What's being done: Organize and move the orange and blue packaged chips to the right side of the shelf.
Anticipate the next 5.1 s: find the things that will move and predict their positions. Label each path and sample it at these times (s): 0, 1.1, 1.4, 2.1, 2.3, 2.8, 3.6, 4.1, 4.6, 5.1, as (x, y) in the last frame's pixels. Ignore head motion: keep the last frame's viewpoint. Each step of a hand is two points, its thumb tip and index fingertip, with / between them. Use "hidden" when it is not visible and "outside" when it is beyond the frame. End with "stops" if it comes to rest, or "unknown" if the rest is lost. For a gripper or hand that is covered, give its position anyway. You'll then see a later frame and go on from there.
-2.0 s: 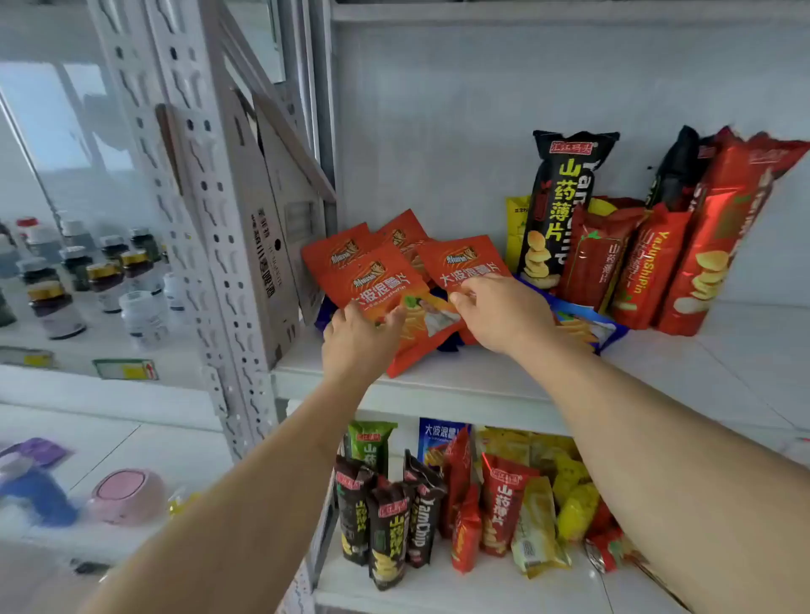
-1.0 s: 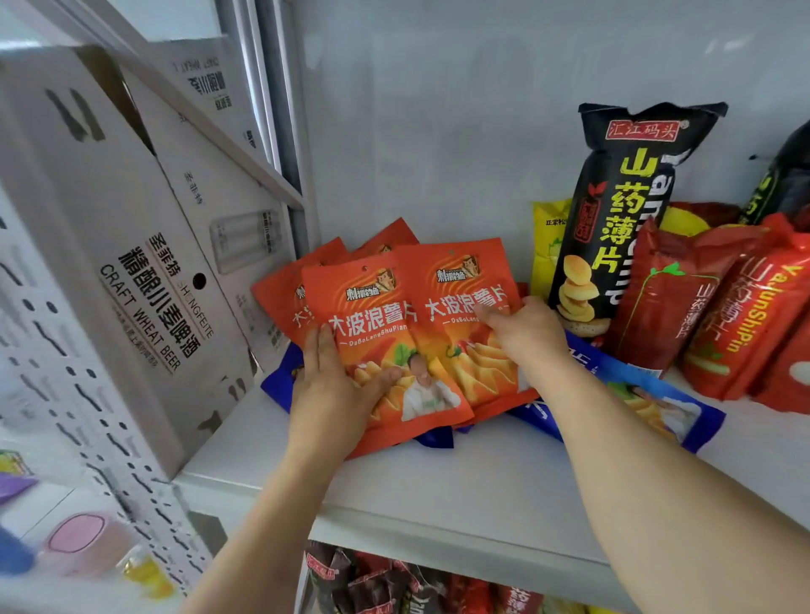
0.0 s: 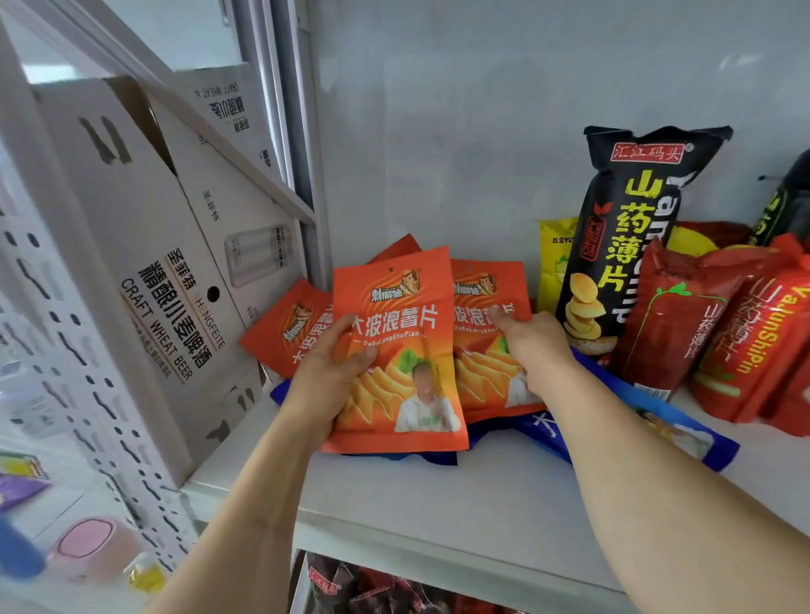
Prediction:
orange chip bag: (397, 354) (435, 349) (441, 352) (436, 355) (437, 356) (453, 364) (458, 413) (459, 428) (450, 443) (515, 447)
orange chip bag: (491, 339) (478, 305) (485, 303) (473, 301) (472, 300) (490, 302) (493, 308) (486, 322) (485, 338) (554, 336)
orange chip bag: (289, 329) (309, 356) (329, 354) (313, 311) (308, 308) (328, 267) (426, 303) (423, 314) (428, 337) (498, 321)
pair of blue chip bags: (424, 456) (424, 456) (424, 456) (424, 456) (424, 456) (424, 456) (424, 456) (332, 394) (330, 363) (337, 358)
left hand: (376, 349)/(359, 315) (326, 354)/(228, 370) (301, 345)/(203, 365) (289, 301)/(308, 297) (323, 328)/(331, 323) (318, 269)/(331, 277) (384, 298)/(388, 304) (293, 373)/(223, 372) (329, 386)/(339, 383) (338, 373)/(339, 364)
right hand: (488, 304)/(501, 319) (450, 330)/(457, 330) (452, 327)/(463, 329) (444, 327)/(451, 332) (440, 325)/(453, 323) (461, 330)/(472, 329) (468, 330)/(471, 323) (462, 342)/(469, 328) (463, 360)/(467, 357) (530, 358)/(532, 346)

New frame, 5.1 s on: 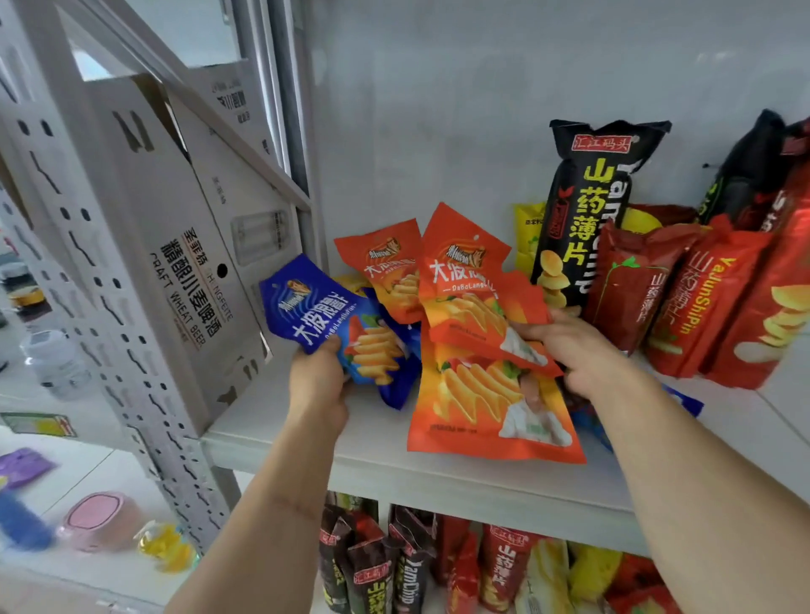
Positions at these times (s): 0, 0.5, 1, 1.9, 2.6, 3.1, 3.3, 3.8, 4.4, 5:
orange chip bag: (491, 400) (578, 458) (763, 596) outside outside outside outside outside outside outside
orange chip bag: (524, 304) (625, 330) outside outside outside outside outside outside outside outside
orange chip bag: (475, 289) (552, 313) (691, 368) outside outside outside outside outside outside outside
pair of blue chip bags: (335, 327) (287, 317) (489, 378) (654, 403) outside outside outside outside outside outside
left hand: (337, 339)/(338, 331) (280, 335)/(261, 329) (473, 381)/(470, 384) (620, 400)/(594, 394) outside outside outside outside outside outside
right hand: (504, 323)/(506, 313) (589, 349)/(590, 337) (742, 417)/(749, 399) outside outside outside outside outside outside outside

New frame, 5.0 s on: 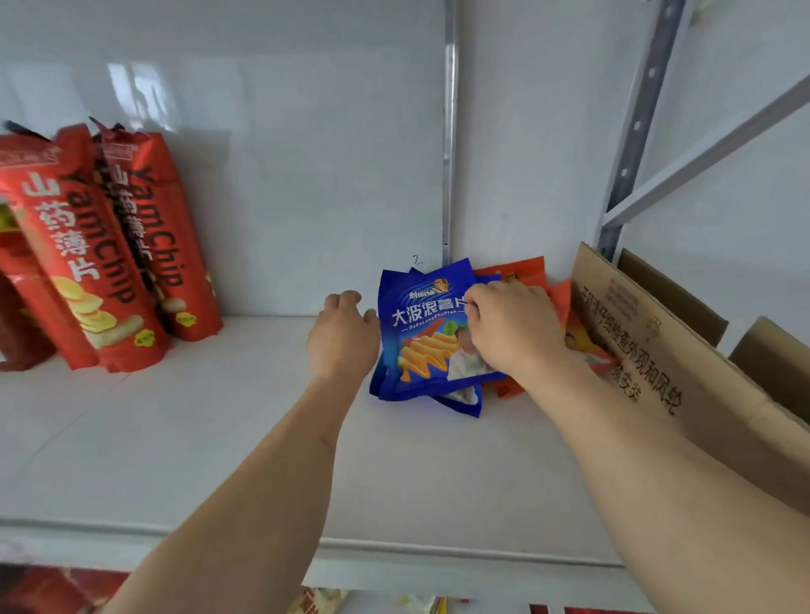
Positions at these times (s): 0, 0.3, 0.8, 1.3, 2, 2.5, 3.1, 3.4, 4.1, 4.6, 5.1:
left hand: (364, 308)/(353, 294) (246, 392)/(242, 394) outside outside outside outside outside outside outside outside outside
right hand: (469, 299)/(472, 300) (317, 360)/(321, 359) outside outside outside outside outside outside outside outside outside

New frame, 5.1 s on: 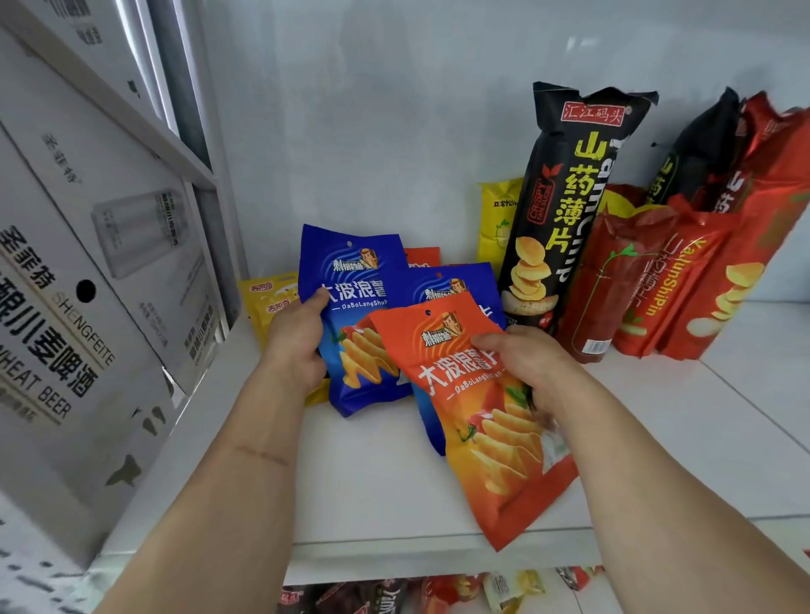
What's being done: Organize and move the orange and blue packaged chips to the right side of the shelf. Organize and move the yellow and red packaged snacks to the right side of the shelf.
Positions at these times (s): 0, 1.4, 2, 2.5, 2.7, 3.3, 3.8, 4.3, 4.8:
orange chip bag: (481, 411) outside outside outside outside outside outside outside hidden
blue chip bag: (357, 319) outside outside outside outside outside outside outside hidden
blue chip bag: (449, 291) outside outside outside outside outside outside outside hidden
left hand: (334, 289)/(339, 296) (771, 451)/(771, 464) outside outside outside outside outside outside (750, 459)/(738, 473)
right hand: (464, 338)/(472, 342) outside outside outside outside outside outside outside (797, 426)/(759, 417)

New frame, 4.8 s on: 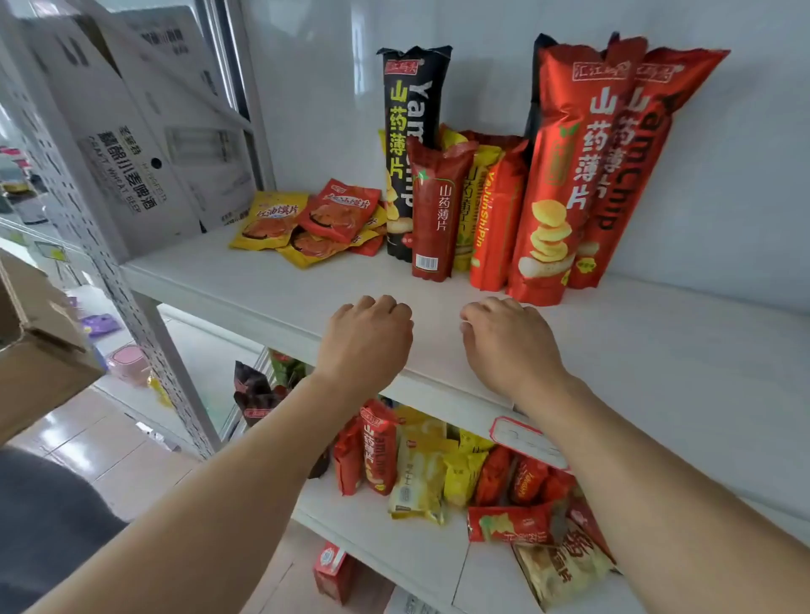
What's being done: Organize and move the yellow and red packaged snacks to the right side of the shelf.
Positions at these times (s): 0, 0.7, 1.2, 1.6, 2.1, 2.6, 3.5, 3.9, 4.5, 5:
stack of yellow snack packets: (271, 220) (271, 220) (288, 243) (288, 241) (284, 239) (290, 245) (276, 233) (277, 232) (290, 239) (290, 241)
red snack packet: (339, 210) (339, 210) (335, 213) (338, 220) (340, 234) (347, 248) (338, 249) (334, 252) (340, 252) (337, 242)
left hand: (402, 321)/(394, 330) (274, 201)/(273, 201) (272, 199)/(260, 212) (269, 210)/(267, 202) (292, 190)/(296, 180) (334, 195)/(333, 204) (259, 201)/(255, 220) (268, 207)/(255, 212) (266, 200)/(271, 212) (267, 210)/(273, 208)
right hand: (466, 318)/(464, 316) (328, 209)/(344, 204) (325, 203)/(370, 207) (327, 213)/(374, 209) (331, 220)/(378, 228) (335, 232)/(382, 244) (332, 224)/(356, 248) (330, 231)/(354, 241) (342, 235)/(354, 243) (340, 234)/(346, 235)

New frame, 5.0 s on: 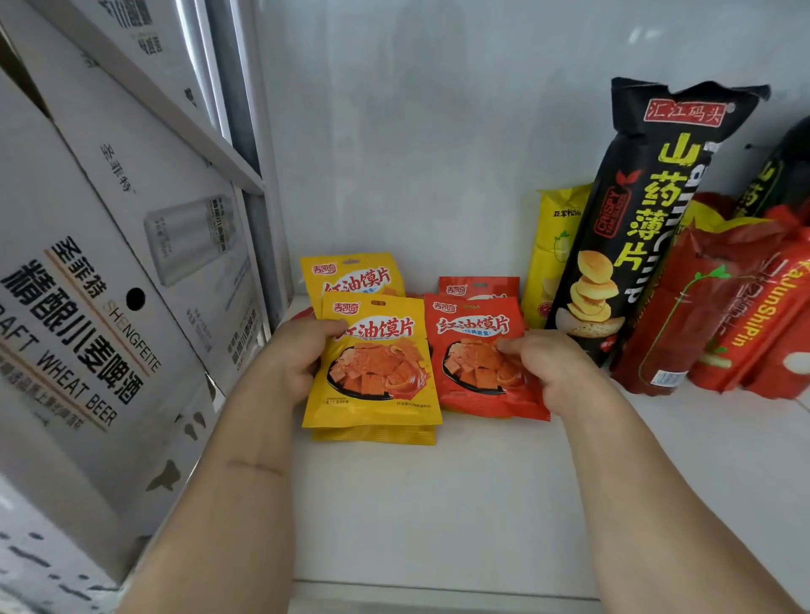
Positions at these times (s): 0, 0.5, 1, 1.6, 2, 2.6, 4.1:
stack of yellow snack packets: (372, 361) (334, 353) (388, 392) (560, 576) outside outside outside
red snack packet: (481, 356) (494, 337) (504, 344) (712, 458) outside outside outside
left hand: (354, 327)/(359, 322) (319, 320)/(329, 324) (378, 341)/(391, 342) (557, 501)/(573, 493) outside outside outside
right hand: (486, 344)/(490, 343) (511, 327)/(521, 316) (516, 339)/(510, 334) (733, 447)/(714, 433) outside outside outside

